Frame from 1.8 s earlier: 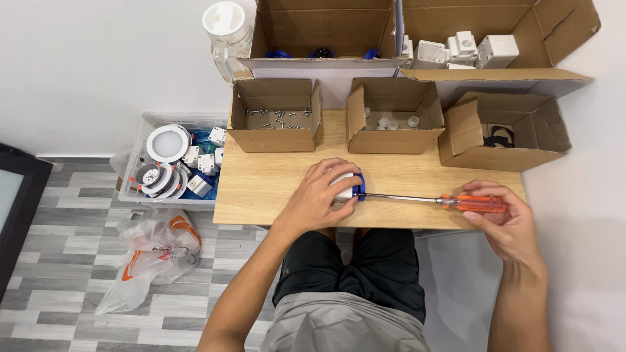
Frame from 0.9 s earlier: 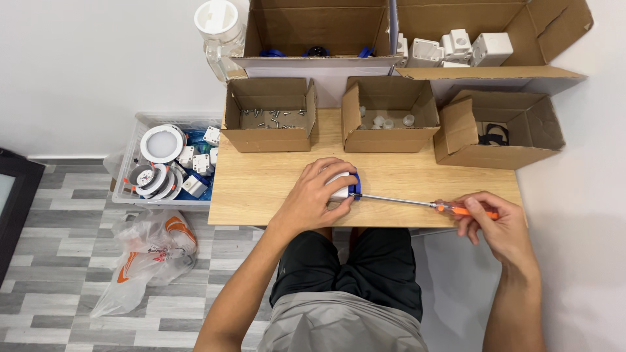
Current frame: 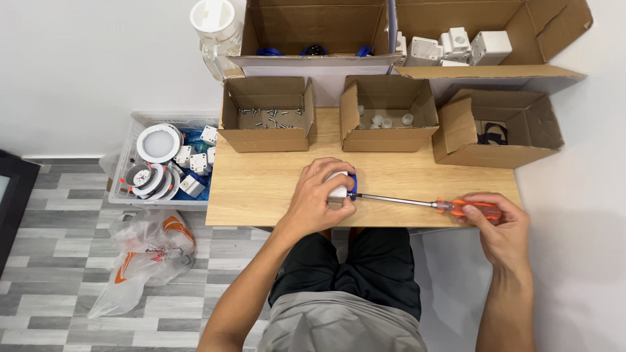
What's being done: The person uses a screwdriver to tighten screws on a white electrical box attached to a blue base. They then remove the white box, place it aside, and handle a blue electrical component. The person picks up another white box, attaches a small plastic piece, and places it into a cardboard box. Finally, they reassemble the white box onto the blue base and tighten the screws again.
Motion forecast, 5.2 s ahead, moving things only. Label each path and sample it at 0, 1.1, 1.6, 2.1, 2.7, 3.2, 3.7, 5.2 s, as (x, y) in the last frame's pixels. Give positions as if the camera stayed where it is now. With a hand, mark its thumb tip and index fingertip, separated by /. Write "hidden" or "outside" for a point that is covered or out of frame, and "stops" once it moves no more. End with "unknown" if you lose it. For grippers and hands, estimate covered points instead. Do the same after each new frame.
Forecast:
orange-handled screwdriver: (436, 204) (443, 199) (437, 174) (407, 167) (406, 169) (411, 167) stops
blue socket with flip lid: (353, 186) (354, 186) (355, 188) (354, 185) (354, 185) (356, 183) (358, 181) (369, 186)
small metal screw: (352, 195) (353, 194) (352, 195) (341, 174) (306, 112) hidden hidden hidden
left hand: (345, 200)/(348, 192) (347, 197)/(350, 195) (350, 197)/(350, 194) (338, 177)/(342, 175) (295, 120)/(298, 121) (346, 170)/(354, 162) (338, 169)/(345, 160) (360, 174)/(363, 174)
right hand: (467, 207)/(467, 201) (476, 213)/(489, 201) (464, 187)/(480, 179) (429, 181)/(436, 171) (431, 182)/(436, 173) (398, 193)/(404, 182) (352, 199)/(351, 160) (359, 202)/(378, 166)

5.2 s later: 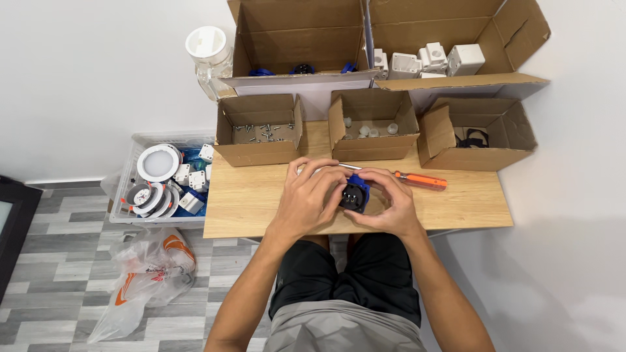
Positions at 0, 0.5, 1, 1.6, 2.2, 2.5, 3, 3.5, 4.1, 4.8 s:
orange-handled screwdriver: (394, 175) (394, 175) (394, 175) (394, 175) (394, 175) (394, 175) (394, 175) (394, 175) (392, 193) (382, 269)
white electrical box: hidden (312, 187) (312, 187) (312, 187) (312, 187) (328, 185) (281, 177) stops
blue socket with flip lid: (354, 195) (361, 192) (360, 189) (365, 192) (365, 192) (361, 185) (357, 187) (339, 207) (328, 200) (329, 204)
black rubber gasket: (344, 192) (327, 164) (341, 150) (366, 138) (461, 124) stops
left hand: (343, 184)/(346, 183) (310, 166)/(311, 167) (326, 160)/(324, 159) (424, 159)/(418, 148) (462, 141)/(467, 137) (366, 167)/(369, 157) (286, 193)/(288, 188) (355, 220)/(337, 185) (332, 216)/(333, 183) (346, 211)/(322, 191)
right hand: (345, 210)/(361, 176) (349, 207)/(372, 173) (348, 204)/(370, 171) (352, 204)/(370, 169) (356, 202)/(372, 174) (353, 203)/(370, 168) (348, 205)/(368, 171) (342, 229)/(360, 198) (395, 201)/(391, 187) (384, 282)/(378, 259)

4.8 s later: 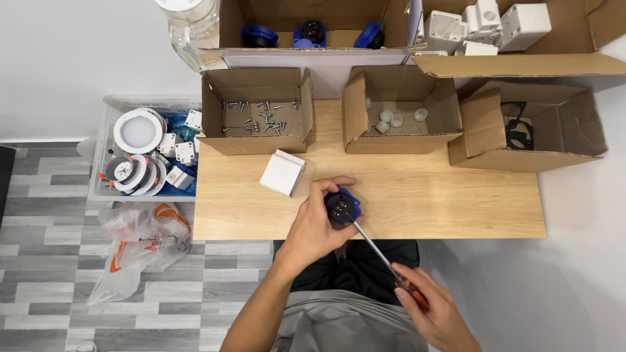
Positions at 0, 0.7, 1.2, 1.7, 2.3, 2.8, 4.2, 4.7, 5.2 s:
orange-handled screwdriver: (394, 273) (394, 263) (387, 267) (387, 279) (383, 272) (385, 280) (383, 268) (381, 280) (386, 276)
left hand: (363, 220)/(336, 195) (355, 217)/(353, 190) (351, 221)/(352, 195) (350, 221)/(349, 192) (353, 220)/(350, 193) (356, 219)/(351, 192) (359, 221)/(358, 196) stops
right hand: (398, 292)/(392, 266) (397, 283)/(393, 260) (389, 284)/(385, 255) (393, 290)/(377, 262) (379, 288)/(377, 257) (384, 291)/(376, 259) (382, 288)/(381, 258) (376, 293)/(369, 259) (383, 291)/(376, 260)

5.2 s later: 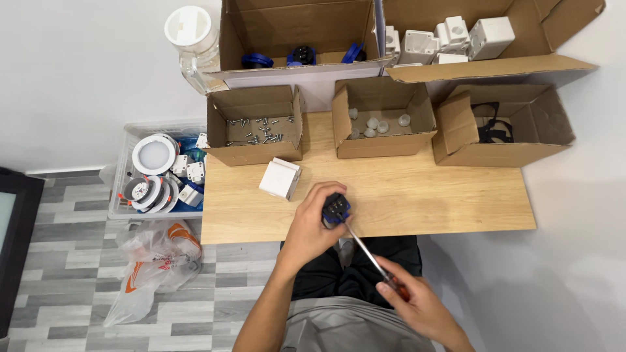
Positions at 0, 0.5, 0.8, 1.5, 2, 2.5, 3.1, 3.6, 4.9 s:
orange-handled screwdriver: (382, 273) (416, 226) (398, 204) (389, 193) (382, 196) (416, 205) stops
blue socket with flip lid: (335, 209) (325, 199) (328, 201) (344, 200) (339, 195) (340, 196) (346, 198) stops
left hand: (349, 218)/(345, 192) (335, 215)/(329, 178) (345, 218)/(331, 183) (324, 182)/(348, 180) (318, 174)/(353, 175) (323, 173)/(354, 180) (333, 172)/(366, 184) (333, 176)/(367, 186) (327, 173)/(358, 180)
right hand: (380, 288)/(373, 259) (418, 235)/(415, 221) (400, 213)/(399, 204) (391, 201)/(388, 191) (379, 205)/(383, 186) (332, 215)/(337, 184) (351, 153)/(361, 185) (356, 150)/(354, 182) (346, 224)/(343, 181)

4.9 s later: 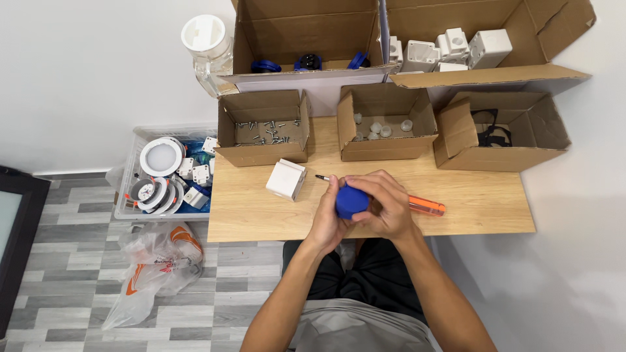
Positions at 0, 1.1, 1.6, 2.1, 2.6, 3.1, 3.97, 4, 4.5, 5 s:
blue socket with flip lid: (351, 201) (361, 205) (360, 203) (353, 199) (349, 196) (347, 186) (350, 187) (349, 186) (360, 193) (387, 158)
left hand: (332, 175)/(361, 183) (342, 180)/(372, 193) (338, 179)/(369, 188) (334, 188)/(355, 178) (329, 187)/(352, 174) (336, 191)/(342, 162) (359, 205)/(341, 165) (359, 206)/(340, 165) (357, 223)/(339, 172) (358, 190)/(361, 144)
right hand: (350, 222)/(347, 181) (381, 212)/(359, 183) (371, 217)/(357, 183) (357, 211)/(353, 180) (344, 208)/(350, 180) (351, 198)/(358, 177) (357, 192)/(364, 169) (357, 192)/(365, 169) (383, 196)/(386, 174) (408, 166)/(416, 170)

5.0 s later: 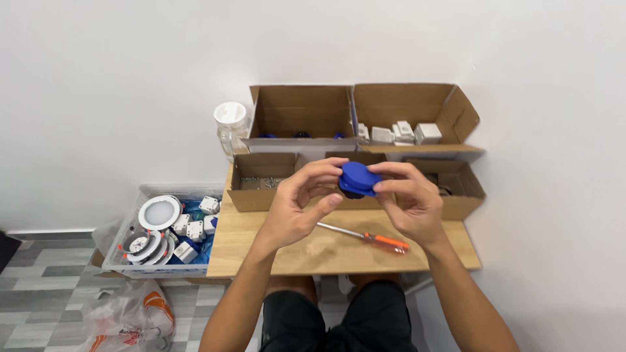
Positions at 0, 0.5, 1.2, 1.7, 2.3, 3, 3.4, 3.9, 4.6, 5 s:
white electrical box: (281, 223) (281, 223) (281, 223) (281, 223) (278, 220) (334, 145) (350, 122) (356, 110) (357, 108) (366, 109)
blue socket with flip lid: (358, 180) (353, 99) (357, 95) (324, 92) (299, 125) (310, 103) hidden hidden hidden hidden
left hand: (341, 198)/(342, 170) (349, 113)/(349, 86) (350, 104)/(344, 72) (329, 99)/(328, 78) (301, 119)/(297, 106) (325, 92)/(327, 85) (347, 112)/(351, 82) (354, 118)/(354, 86) (358, 116)/(352, 71) (360, 118)/(351, 65)
right hand: (372, 189)/(376, 189) (364, 120)/(372, 94) (353, 121)/(360, 85) (329, 126)/(337, 92) (282, 239)/(271, 213) (338, 163)/(345, 123) (358, 134)/(370, 85) (366, 123)/(365, 85) (377, 116)/(371, 72) (374, 120)/(379, 80)

